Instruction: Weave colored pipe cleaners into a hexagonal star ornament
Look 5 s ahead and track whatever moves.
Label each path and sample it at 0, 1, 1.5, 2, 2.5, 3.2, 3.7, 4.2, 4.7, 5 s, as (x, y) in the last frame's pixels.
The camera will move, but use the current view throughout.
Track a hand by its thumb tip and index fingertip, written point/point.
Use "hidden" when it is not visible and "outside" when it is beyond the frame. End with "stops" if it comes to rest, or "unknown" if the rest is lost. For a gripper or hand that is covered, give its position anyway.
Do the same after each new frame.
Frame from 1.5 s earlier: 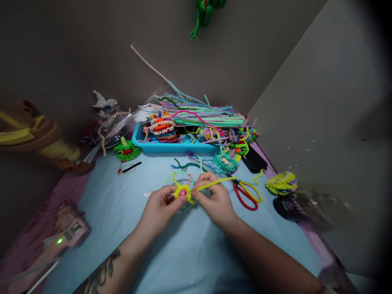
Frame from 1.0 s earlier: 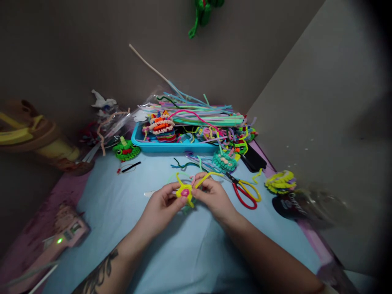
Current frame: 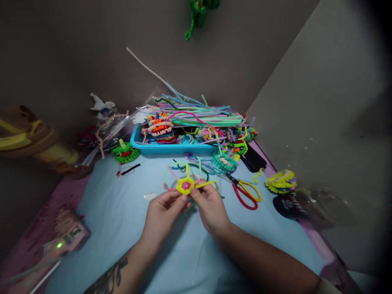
yellow and pink pipe cleaner ornament: (186, 186) (192, 183) (182, 195) (171, 189) (170, 190) (176, 194) (173, 192) (157, 184) (175, 192) (180, 196)
left hand: (189, 197)/(189, 198) (180, 196)/(176, 191) (186, 199)/(174, 182) (180, 191)/(169, 180) (181, 192)/(175, 181) (184, 198)/(184, 186) (181, 195)/(179, 183) (168, 185)/(162, 175) (185, 195)/(181, 184) (186, 195)/(188, 186)
right hand: (191, 188)/(191, 188) (198, 183)/(198, 186) (189, 193)/(190, 195) (193, 188)/(192, 189) (206, 179)/(202, 179) (195, 190)/(197, 190) (193, 192)/(194, 187) (185, 229)/(183, 214) (197, 192)/(193, 192) (193, 194)/(190, 195)

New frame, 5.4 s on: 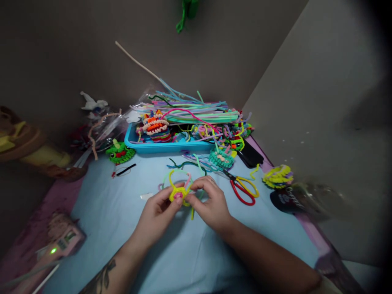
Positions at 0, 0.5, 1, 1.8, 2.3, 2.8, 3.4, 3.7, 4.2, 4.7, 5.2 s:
yellow and pink pipe cleaner ornament: (178, 196) (178, 197) (172, 190) (154, 183) (169, 190) (173, 197) (182, 197) (189, 185) (176, 191) stops
left hand: (185, 197)/(187, 187) (183, 199)/(184, 185) (178, 191)/(174, 180) (163, 181)/(159, 176) (177, 190)/(174, 185) (183, 198)/(181, 188) (180, 197)/(174, 184) (176, 194)/(170, 180) (181, 198)/(172, 181) (182, 199)/(172, 183) (180, 195)/(169, 184)
right hand: (187, 193)/(191, 193) (185, 194)/(184, 197) (191, 190)/(189, 191) (196, 194)/(185, 194) (184, 196)/(180, 192) (185, 196)/(186, 194) (191, 186)/(193, 193) (199, 177)/(198, 187) (186, 188)/(187, 196) (184, 192)/(185, 199) (186, 192)/(186, 197)

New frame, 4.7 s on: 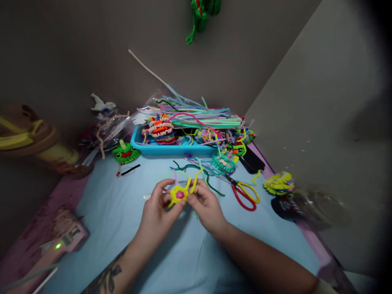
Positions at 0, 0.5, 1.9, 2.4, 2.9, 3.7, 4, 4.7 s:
yellow and pink pipe cleaner ornament: (179, 195) (181, 194) (177, 195) (176, 192) (172, 190) (163, 185) (168, 188) (167, 188)
left hand: (186, 200)/(176, 183) (183, 196)/(172, 184) (188, 201)/(175, 185) (184, 199)/(172, 184) (183, 196)/(170, 182) (174, 187)/(162, 180) (179, 190)/(171, 183) (171, 184)/(166, 181)
right hand: (187, 193)/(187, 200) (189, 193)/(189, 198) (202, 183)/(198, 184) (193, 190)/(194, 190) (190, 194)/(195, 188) (188, 196)/(187, 189) (188, 195)/(186, 191) (193, 195)/(184, 190)

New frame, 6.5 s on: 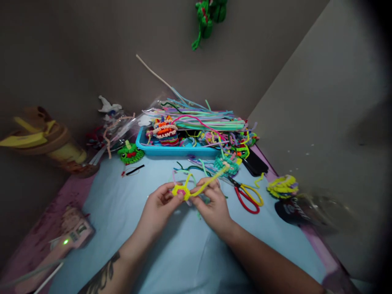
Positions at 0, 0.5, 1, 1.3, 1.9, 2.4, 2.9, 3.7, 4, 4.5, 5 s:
yellow and pink pipe cleaner ornament: (181, 194) (183, 196) (185, 203) (188, 197) (187, 189) (180, 189) (182, 188) (182, 189) (174, 184) (171, 182) (177, 185)
left hand: (188, 194)/(183, 187) (187, 197)/(187, 186) (191, 205)/(193, 190) (184, 198)/(184, 183) (190, 200)/(189, 199) (183, 194)/(183, 201) (184, 195)/(182, 202) (184, 195)/(184, 198) (180, 191)/(181, 194) (178, 188)/(180, 193) (183, 191)/(185, 200)
right hand: (192, 195)/(191, 195) (193, 195)/(194, 197) (193, 197)/(195, 198) (195, 191)/(197, 197) (197, 186)/(198, 195) (203, 185)/(201, 187) (205, 187)/(200, 187) (189, 199)/(193, 192) (189, 197)/(195, 191) (189, 198)/(188, 186) (193, 201)/(180, 193)

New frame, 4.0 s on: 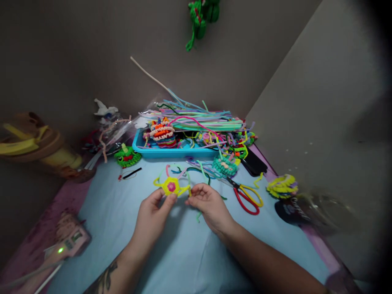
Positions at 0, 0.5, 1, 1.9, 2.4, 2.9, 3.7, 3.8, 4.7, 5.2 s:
yellow and pink pipe cleaner ornament: (171, 187) (168, 184) (174, 188) (185, 198) (181, 193) (179, 189) (183, 197) (184, 199) (184, 205) (190, 195)
left hand: (177, 193)/(178, 196) (175, 190)/(177, 196) (180, 194)/(182, 203) (188, 206)/(187, 213) (186, 200)/(184, 207) (186, 198)/(187, 201) (186, 204)/(184, 212) (187, 205)/(183, 216) (185, 211)/(182, 223) (178, 200)/(178, 195)
right hand: (187, 200)/(193, 193) (187, 200)/(186, 188) (191, 203)/(178, 195) (192, 198)/(192, 200) (198, 192)/(192, 194) (191, 202)/(189, 203) (188, 199)/(191, 203) (187, 201)/(192, 204) (193, 199)/(194, 199) (197, 190)/(196, 194)

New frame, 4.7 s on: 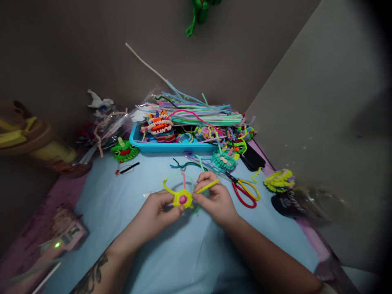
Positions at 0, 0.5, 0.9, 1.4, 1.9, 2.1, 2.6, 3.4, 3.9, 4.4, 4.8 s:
yellow and pink pipe cleaner ornament: (183, 199) (188, 190) (189, 183) (178, 188) (177, 187) (177, 188) (178, 190) (180, 191) (182, 197) (181, 196) (182, 200)
left hand: (184, 205)/(181, 217) (177, 194)/(177, 189) (181, 193)/(179, 189) (183, 195)/(182, 199) (183, 193)/(183, 199) (184, 196)/(185, 198) (182, 198)/(183, 200) (184, 199)/(185, 201) (186, 204)/(187, 208) (185, 204)/(186, 207) (186, 209)/(189, 211)
right hand: (192, 194)/(193, 193) (195, 185)/(195, 189) (198, 182)/(197, 186) (190, 187)/(190, 189) (192, 190)/(186, 184) (191, 189)/(186, 187) (188, 192)/(187, 197) (190, 194)/(188, 194) (187, 202)/(192, 201) (191, 195)/(194, 193) (191, 195)/(193, 195)

